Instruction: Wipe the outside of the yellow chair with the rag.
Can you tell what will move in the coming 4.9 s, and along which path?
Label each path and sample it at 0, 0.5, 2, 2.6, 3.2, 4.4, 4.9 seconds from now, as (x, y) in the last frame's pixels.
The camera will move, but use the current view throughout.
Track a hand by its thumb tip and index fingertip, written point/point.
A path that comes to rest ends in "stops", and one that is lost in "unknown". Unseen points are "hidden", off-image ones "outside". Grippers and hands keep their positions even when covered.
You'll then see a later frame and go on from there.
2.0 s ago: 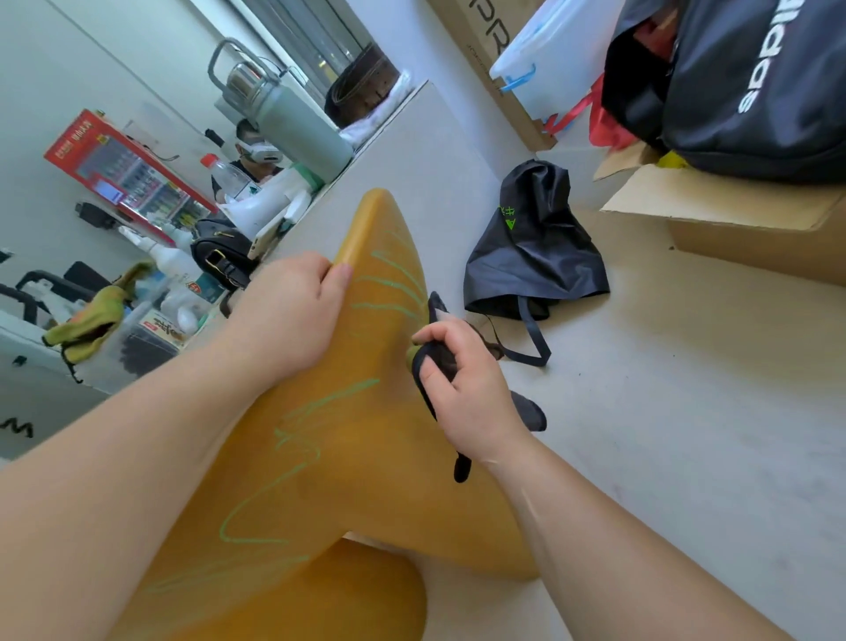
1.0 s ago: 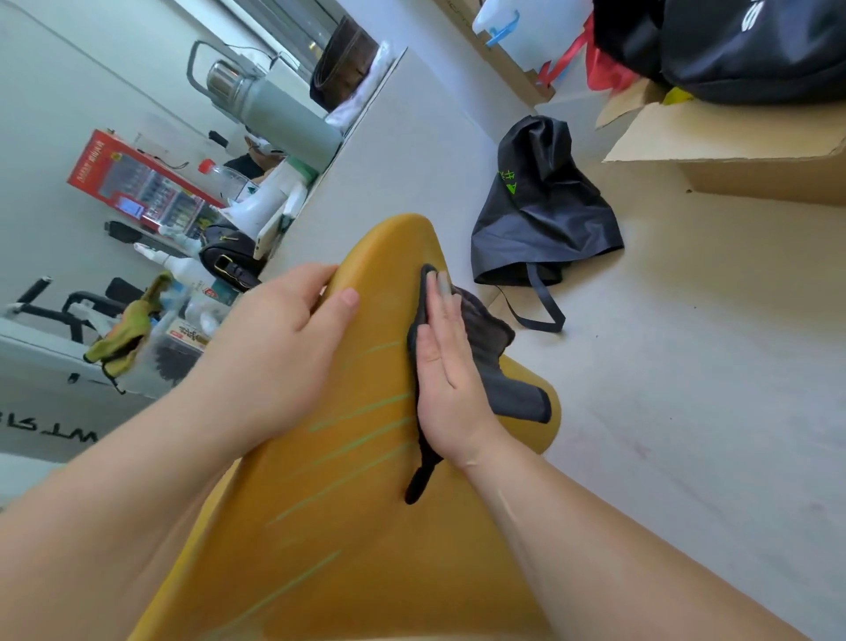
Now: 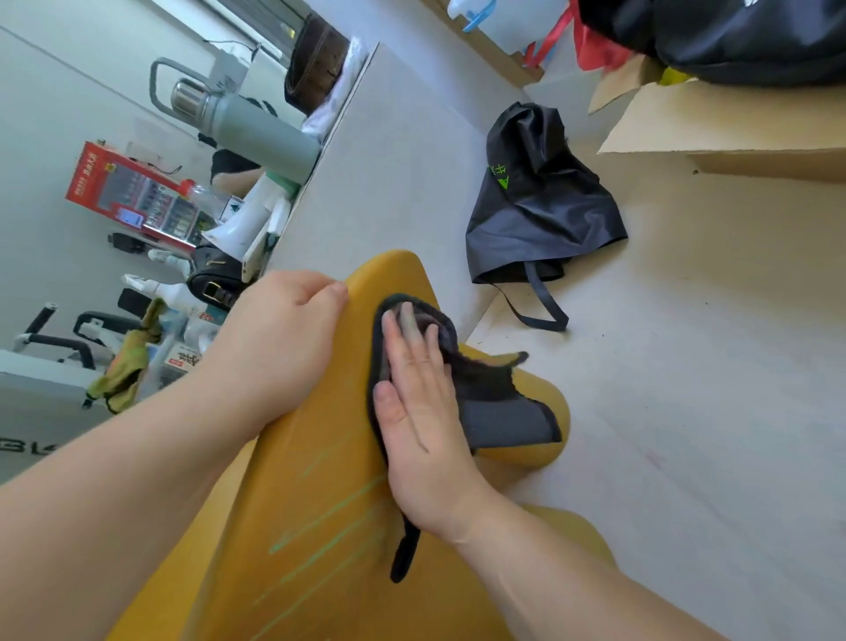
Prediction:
yellow plastic chair: (364, 509) (403, 428) (401, 451) (367, 494) (367, 505) (371, 512) (374, 512)
dark gray rag: (456, 383) (469, 326) (477, 313) (477, 375) (453, 371) (477, 319) (482, 318)
left hand: (337, 279)/(350, 310) (338, 276)/(375, 275) (343, 277)/(362, 251) (343, 277)/(363, 255) (336, 216)/(340, 210) (285, 367)/(306, 297) (288, 367)/(306, 295)
right hand: (384, 375)/(388, 313) (417, 277)/(421, 249) (409, 266)/(405, 234) (388, 340)/(398, 279) (383, 327)/(361, 261) (393, 253)/(394, 224) (396, 262)/(403, 231)

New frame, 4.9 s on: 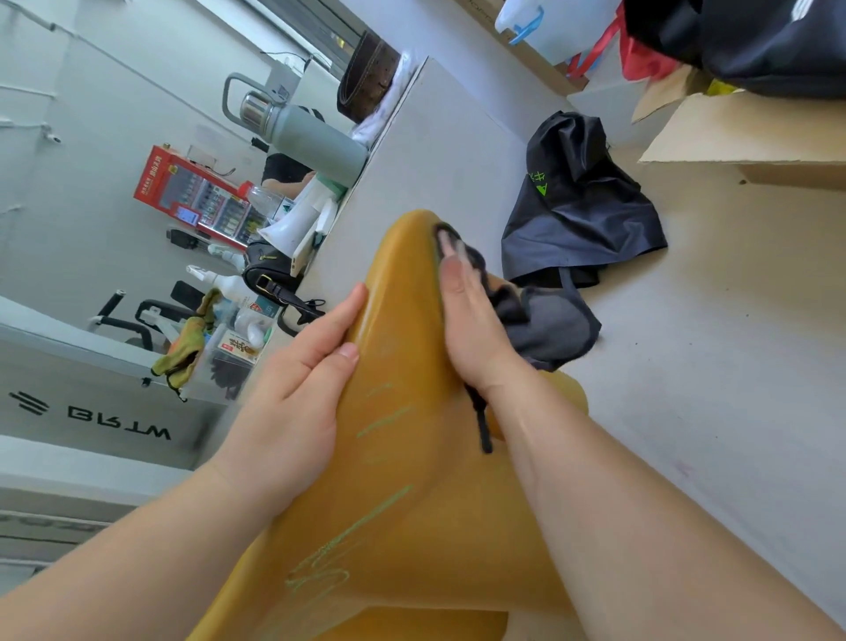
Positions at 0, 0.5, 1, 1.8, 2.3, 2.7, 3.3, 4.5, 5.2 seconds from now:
yellow plastic chair: (410, 469) (413, 460) (413, 461) (393, 465) (394, 480) (388, 482) (392, 476) (389, 457) (394, 492)
dark gray rag: (513, 311) (505, 305) (464, 319) (460, 425) (453, 472) (482, 351) (500, 374) (500, 341) (503, 433)
left hand: (343, 341)/(361, 280) (342, 340)/(359, 281) (346, 340)/(368, 281) (337, 343)/(361, 282) (338, 339)/(360, 277) (339, 339)/(364, 276) (365, 336)/(365, 269) (348, 333)/(361, 272) (369, 280)/(379, 227)
right hand: (438, 255)/(443, 230) (447, 295)/(429, 258) (404, 323)/(391, 265) (382, 420)/(398, 351) (385, 438)/(415, 371) (431, 275)/(437, 238) (450, 299)/(453, 268) (446, 268)/(443, 236) (473, 351)/(487, 315)

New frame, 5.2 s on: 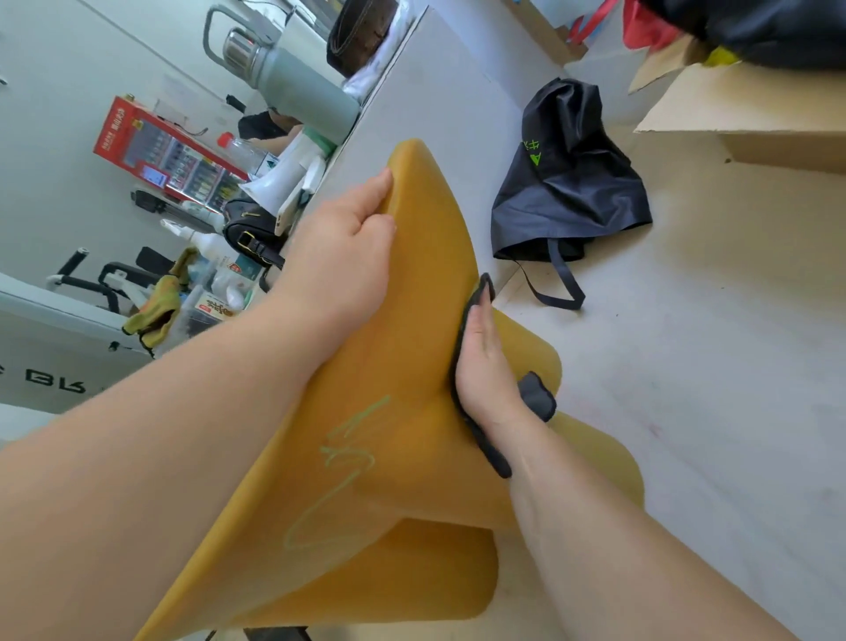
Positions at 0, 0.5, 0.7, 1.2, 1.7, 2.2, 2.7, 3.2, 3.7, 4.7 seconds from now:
yellow plastic chair: (397, 430) (363, 497) (343, 545) (337, 534) (335, 544) (335, 548) (329, 527) (347, 521) (344, 509) (364, 515)
dark gray rag: (500, 381) (521, 461) (504, 478) (561, 482) (480, 508) (452, 519) (450, 479) (569, 481) (561, 468) (507, 474)
left hand: (377, 215)/(388, 162) (342, 259)/(352, 206) (294, 428)/(305, 349) (284, 432)/(291, 367) (286, 432)/(295, 369) (284, 436)/(290, 370) (283, 435)/(295, 370) (284, 434)/(292, 371) (288, 430)/(297, 370) (337, 344)/(355, 274)
right hand: (474, 299)/(487, 268) (467, 422)/(485, 371) (457, 430)/(480, 385) (539, 432)/(551, 408) (432, 483)/(472, 431) (397, 494)/(444, 440) (375, 465)/(408, 406) (537, 429)/(550, 401) (542, 410)/(529, 404) (434, 454)/(487, 388)

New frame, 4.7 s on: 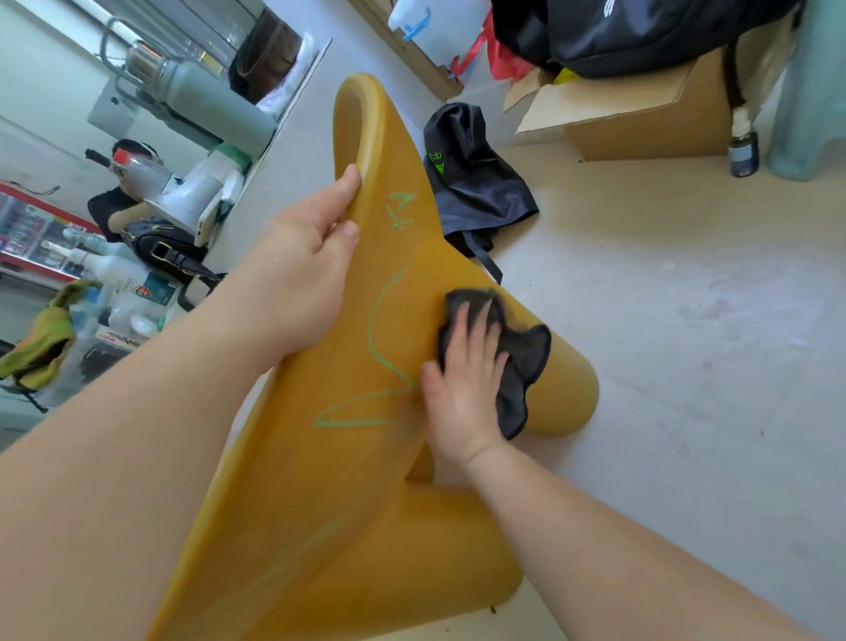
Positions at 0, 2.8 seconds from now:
yellow plastic chair: (390, 390) (383, 363)
dark gray rag: (496, 357) (477, 265)
left hand: (355, 216)/(361, 159) (337, 227)/(370, 176)
right hand: (432, 351)/(463, 295) (407, 198)/(414, 173)

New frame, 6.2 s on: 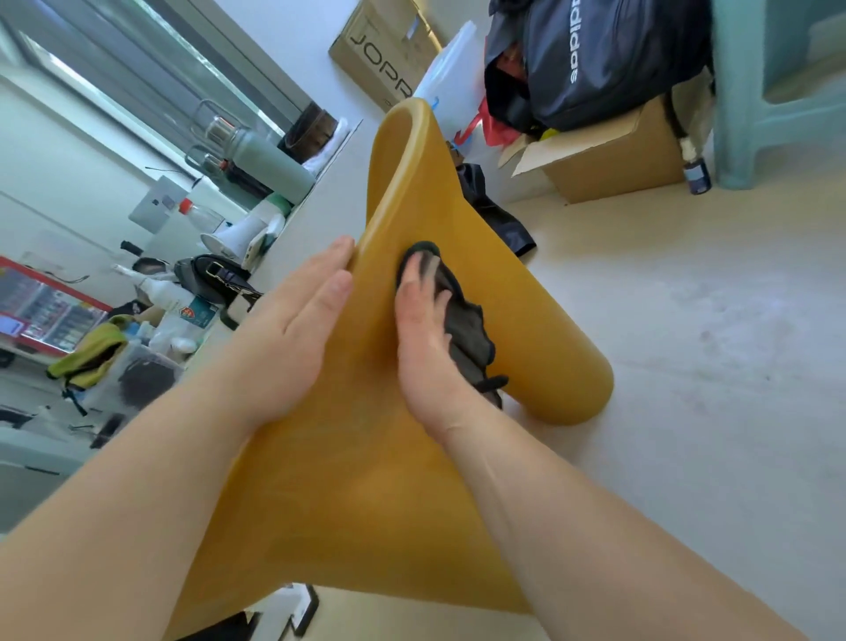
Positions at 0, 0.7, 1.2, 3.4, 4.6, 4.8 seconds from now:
yellow plastic chair: (403, 397) (404, 372) (398, 373) (394, 362) (375, 397) (364, 399)
dark gray rag: (453, 324) (466, 313) (471, 347) (486, 368) (465, 429) (430, 494)
left hand: (344, 267)/(353, 229) (336, 289)/(349, 252) (334, 294)/(349, 250) (310, 290)/(346, 266) (264, 266)/(349, 274) (242, 276)/(331, 279)
right hand: (399, 284)/(409, 253) (403, 320)/(398, 266) (424, 362)/(417, 295) (452, 282)/(465, 259) (435, 355)/(460, 333) (382, 440)/(423, 396)

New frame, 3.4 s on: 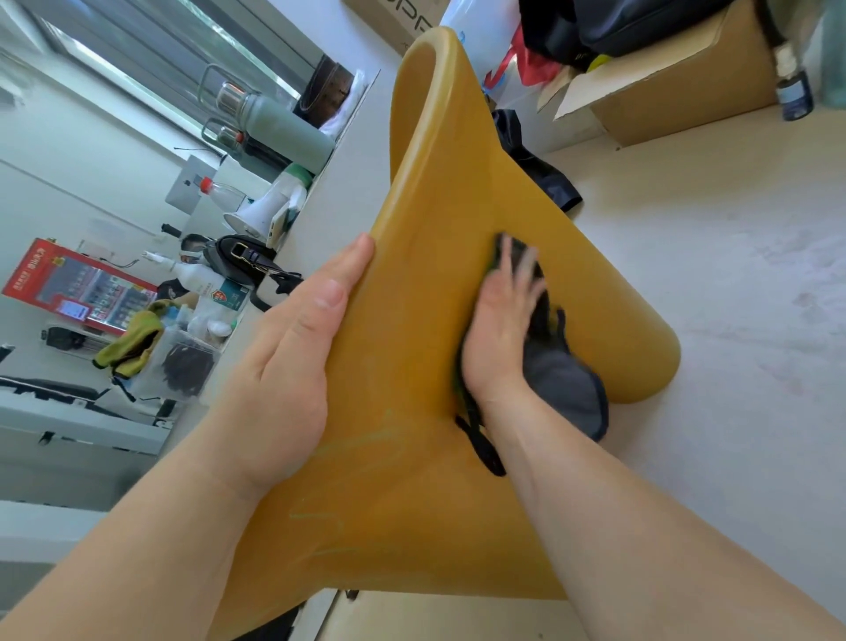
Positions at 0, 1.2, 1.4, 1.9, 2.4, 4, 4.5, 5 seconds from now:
yellow plastic chair: (430, 363) (409, 409) (396, 414) (394, 416) (401, 427) (360, 478) (379, 463) (386, 451)
dark gray rag: (539, 357) (514, 426) (478, 508) (493, 445) (449, 393) (376, 470) (378, 477) (462, 384)
left hand: (323, 282)/(366, 247) (260, 259)/(368, 260) (234, 274)/(347, 268) (251, 453)/(290, 378) (227, 479)/(290, 394) (163, 472)/(288, 415) (254, 473)/(301, 415) (281, 410)/(317, 358)
right hand: (496, 257)/(510, 226) (477, 344)/(505, 315) (420, 448)/(466, 391) (433, 408)/(480, 353) (342, 368)/(399, 283) (257, 564)/(285, 408) (239, 536)/(290, 381) (378, 382)/(439, 297)

